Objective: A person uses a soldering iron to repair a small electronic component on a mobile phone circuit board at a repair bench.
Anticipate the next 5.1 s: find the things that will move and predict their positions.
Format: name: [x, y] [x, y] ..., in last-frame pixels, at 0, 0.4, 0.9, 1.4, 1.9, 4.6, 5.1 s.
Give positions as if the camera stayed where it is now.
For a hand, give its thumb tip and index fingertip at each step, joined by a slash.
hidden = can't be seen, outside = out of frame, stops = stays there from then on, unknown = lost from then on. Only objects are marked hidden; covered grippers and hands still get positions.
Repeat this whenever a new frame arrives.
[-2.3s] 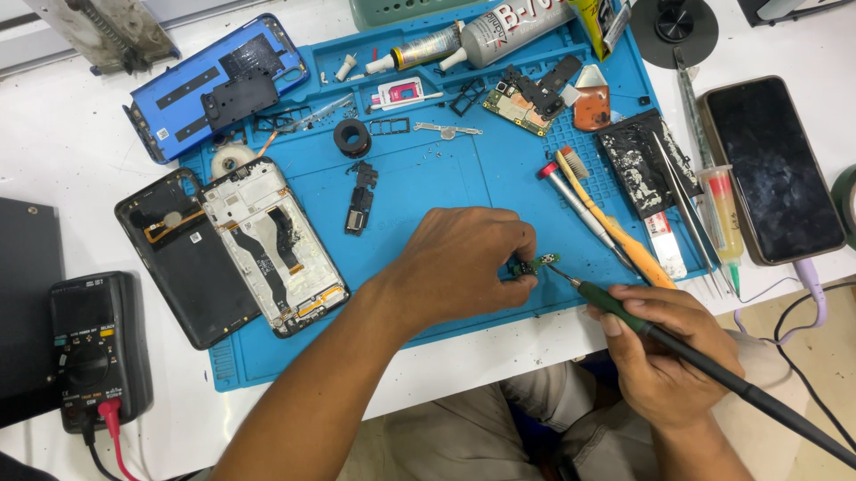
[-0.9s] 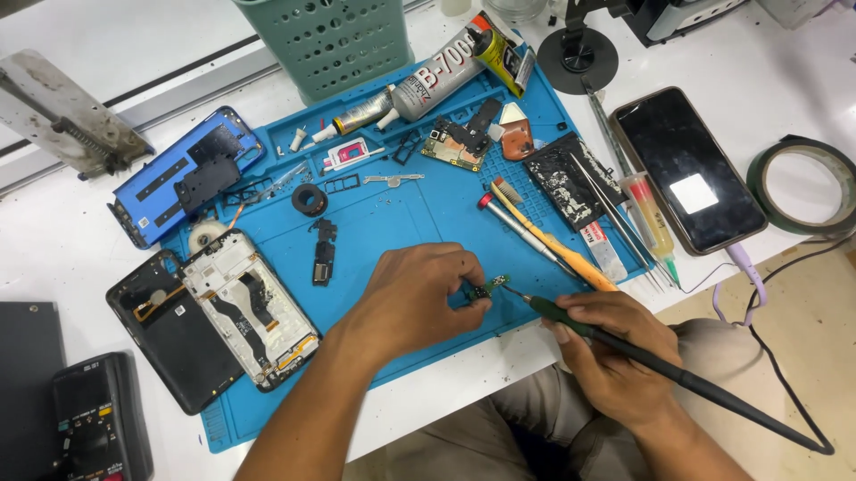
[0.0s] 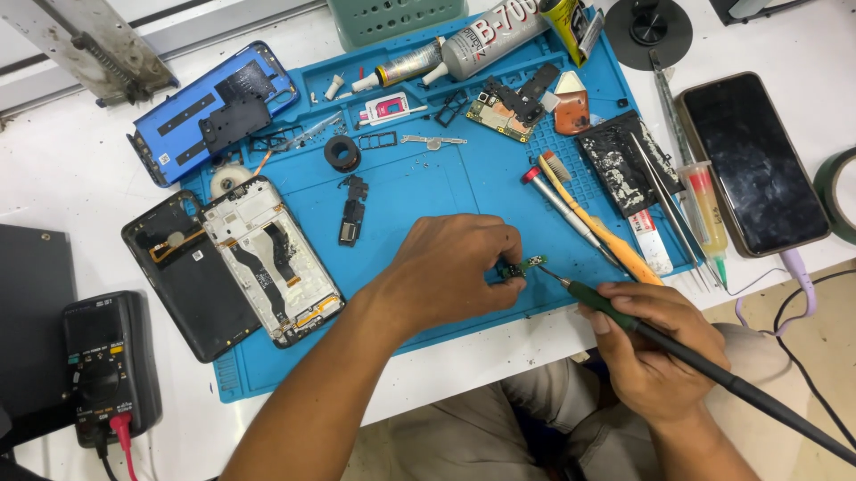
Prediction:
soldering iron with green and black handle: [679, 351] [676, 349] [675, 350] [680, 350] [728, 341] hidden hidden
left hand: [517, 283]/[506, 274] [515, 282]/[504, 277] [517, 281]/[506, 276] [517, 283]/[508, 272] [517, 283]/[509, 274] [523, 274]/[518, 262] [502, 285]/[491, 285]
right hand: [598, 311]/[618, 306] [594, 310]/[614, 303] [595, 311]/[613, 304] [599, 311]/[616, 302] [640, 313]/[658, 301] unknown

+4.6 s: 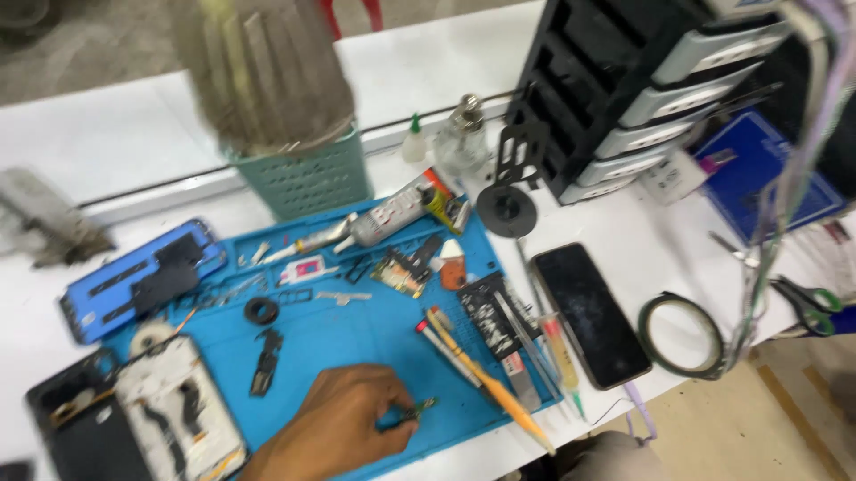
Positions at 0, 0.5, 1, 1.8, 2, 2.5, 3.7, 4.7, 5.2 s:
small green circuit board: [409, 413] [399, 434] [404, 421] [412, 445] [417, 442] [451, 450] outside [454, 466] [395, 451]
opened phone frame with flex cables: [178, 414] [178, 414] [178, 414] [178, 414] [178, 414] [178, 414] [166, 441] [320, 429] [319, 438]
left hand: [414, 430]/[412, 416] [391, 446]/[383, 445] [390, 436]/[400, 414] [398, 450]/[409, 439] [401, 449]/[411, 441] [275, 434]/[295, 430] outside/[211, 454] outside/[358, 397] outside/[351, 404]

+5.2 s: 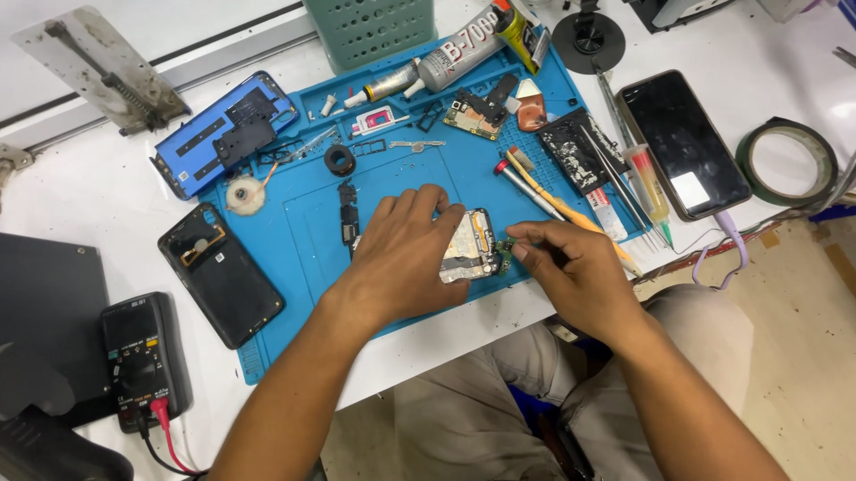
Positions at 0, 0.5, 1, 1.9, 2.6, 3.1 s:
small green circuit board: [504, 251] [500, 247] [512, 241] [486, 247] stops
left hand: [463, 282]/[457, 214] [462, 279]/[457, 214] [475, 255]/[470, 240] [474, 263]/[471, 257] stops
right hand: [518, 247]/[507, 233] [514, 241]/[505, 227] [530, 245]/[524, 235] [505, 258]/[492, 262] [499, 264]/[490, 264] [498, 263]/[490, 263]

